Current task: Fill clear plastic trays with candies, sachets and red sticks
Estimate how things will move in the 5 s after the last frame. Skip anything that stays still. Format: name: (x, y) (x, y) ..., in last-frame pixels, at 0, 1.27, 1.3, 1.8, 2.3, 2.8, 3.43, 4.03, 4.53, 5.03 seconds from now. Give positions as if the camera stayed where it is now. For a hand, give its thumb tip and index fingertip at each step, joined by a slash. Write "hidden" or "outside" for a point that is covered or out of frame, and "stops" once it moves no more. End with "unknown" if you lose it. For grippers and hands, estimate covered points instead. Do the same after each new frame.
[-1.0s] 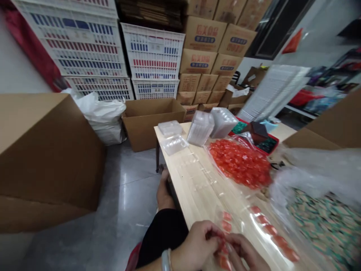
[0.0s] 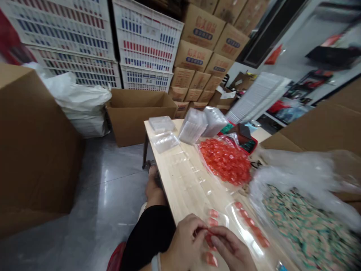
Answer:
red wrapped candy: (209, 238) hidden hidden (207, 185) stops
red wrapped candy: hidden hidden hidden hidden (230, 173) (233, 173) (234, 170) hidden hidden (211, 189)
left hand: (204, 231)/(210, 232) (224, 172)/(223, 171) (224, 171)/(222, 170) (236, 168)/(232, 170) (232, 168)/(231, 169) (228, 169)/(231, 170) (232, 166)/(234, 169) unknown
right hand: (214, 238)/(210, 234) (231, 180)/(228, 177) (231, 180)/(228, 176) (242, 179)/(238, 178) (231, 176)/(229, 174) (245, 173)/(243, 176) (250, 169)/(249, 173) (253, 129)/(250, 129) (245, 140)/(241, 137) (214, 193)/(210, 193)

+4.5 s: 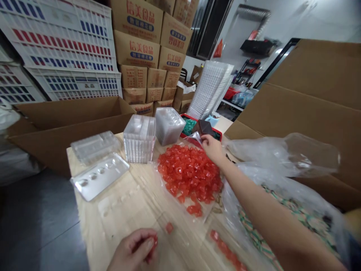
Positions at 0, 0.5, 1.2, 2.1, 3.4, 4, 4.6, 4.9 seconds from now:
red wrapped candy: hidden (162, 257) outside (164, 229) hidden (164, 240) stops
red wrapped candy: hidden hidden hidden hidden hidden hidden (192, 227) outside
right hand: (204, 146)/(199, 142) (170, 266)/(163, 267) outside (168, 225)/(161, 218) (207, 220)/(196, 209) (205, 208)/(199, 202) (191, 223)/(189, 219) (182, 241)/(175, 236)

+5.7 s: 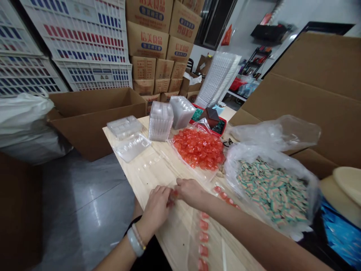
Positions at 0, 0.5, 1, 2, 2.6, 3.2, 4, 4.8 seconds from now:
red wrapped candy: hidden (180, 196) (182, 208) (175, 214) (174, 196) stops
red wrapped candy: hidden hidden hidden hidden (160, 204) (181, 215) (188, 219) (168, 211)
left hand: (172, 200)/(174, 195) (182, 198)/(183, 190) (185, 201)/(183, 198) (175, 211)/(175, 219) (166, 208)/(164, 204) (186, 219)/(177, 219) (189, 221)/(188, 224) (164, 214)/(165, 216)
right hand: (178, 195)/(179, 192) (188, 199)/(184, 193) (187, 211)/(181, 207) (176, 217)/(168, 213) (175, 200)/(169, 194) (183, 214)/(187, 215) (191, 221)/(186, 213) (171, 214)/(166, 209)

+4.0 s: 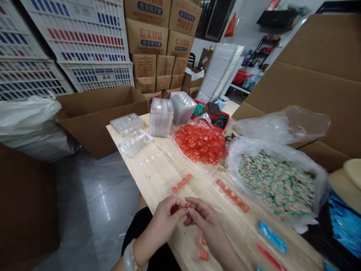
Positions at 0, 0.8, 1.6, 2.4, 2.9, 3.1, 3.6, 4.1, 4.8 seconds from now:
red wrapped candy: (186, 209) (168, 202) hidden (170, 195) stops
red wrapped candy: hidden hidden (168, 200) (162, 150) (168, 154) stops
red wrapped candy: hidden hidden hidden hidden hidden hidden hidden (204, 162) (198, 168)
left hand: (187, 210)/(186, 214) (164, 205)/(165, 207) (167, 203)/(172, 194) (157, 165)/(160, 156) (160, 168)/(163, 162) (175, 162)/(178, 159) (204, 160)/(205, 162) (205, 158)/(203, 161) (196, 163)/(198, 169)
right hand: (188, 210)/(185, 204) (171, 205)/(166, 201) (173, 204)/(171, 207) (162, 149)/(160, 151) (172, 157)/(168, 153) (207, 159)/(204, 159) (216, 164)/(212, 164) (208, 160)/(206, 161) (201, 167)/(203, 171)

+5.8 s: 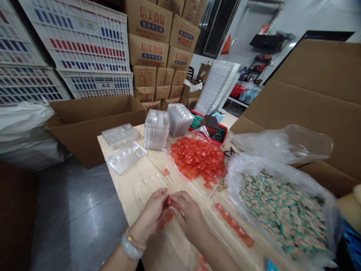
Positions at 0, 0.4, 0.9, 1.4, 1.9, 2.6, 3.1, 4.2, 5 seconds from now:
red wrapped candy: (170, 201) (159, 175) (155, 177) (159, 178) (163, 179) stops
red wrapped candy: hidden hidden hidden hidden hidden (192, 193) (161, 197) (158, 183) (158, 183)
red wrapped candy: hidden hidden hidden hidden hidden hidden hidden (152, 197) (152, 186)
left hand: (172, 191)/(169, 196) (151, 182)/(154, 174) (152, 182)/(155, 175) unknown
right hand: (172, 206)/(166, 198) (157, 174)/(159, 173) (157, 176)/(158, 174) (212, 177)/(208, 176) (210, 185)/(204, 182) (195, 190)/(191, 187) (162, 197)/(158, 194) (152, 198)/(152, 195) (168, 186)/(164, 180)

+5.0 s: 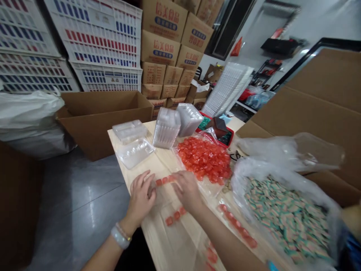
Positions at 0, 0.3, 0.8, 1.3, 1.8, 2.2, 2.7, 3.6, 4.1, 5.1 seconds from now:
clear plastic tray: (178, 215) (178, 215) (178, 215) (178, 215) (182, 209) (169, 222) (204, 253) outside outside outside
red wrapped candy: (195, 199) (195, 199) (195, 199) (197, 200) (198, 202) (185, 218) outside outside outside outside
red wrapped candy: (189, 203) (189, 203) (189, 203) (190, 204) (191, 205) (177, 221) (217, 267) outside outside outside
red wrapped candy: (183, 211) (183, 211) (183, 211) (184, 210) (185, 209) (170, 226) (205, 261) outside outside outside
red wrapped candy: (177, 215) (177, 215) (177, 215) (177, 215) (178, 214) (161, 232) (197, 261) outside outside outside
red wrapped candy: (170, 221) (170, 221) (170, 221) (170, 221) (172, 219) (154, 239) hidden hidden hidden outside
red wrapped candy: hidden (204, 180) (205, 182) (153, 184) (156, 184) stops
left hand: (154, 187)/(158, 174) (199, 176)/(198, 176) (206, 179)/(206, 185) (146, 188)/(149, 176) outside/(174, 253) outside outside/(218, 261) outside outside outside/(288, 250)
right hand: (179, 182)/(175, 176) (206, 180)/(203, 180) (204, 186)/(200, 178) (155, 184)/(152, 186) (212, 201)/(208, 193) (218, 264)/(214, 240) outside outside outside outside

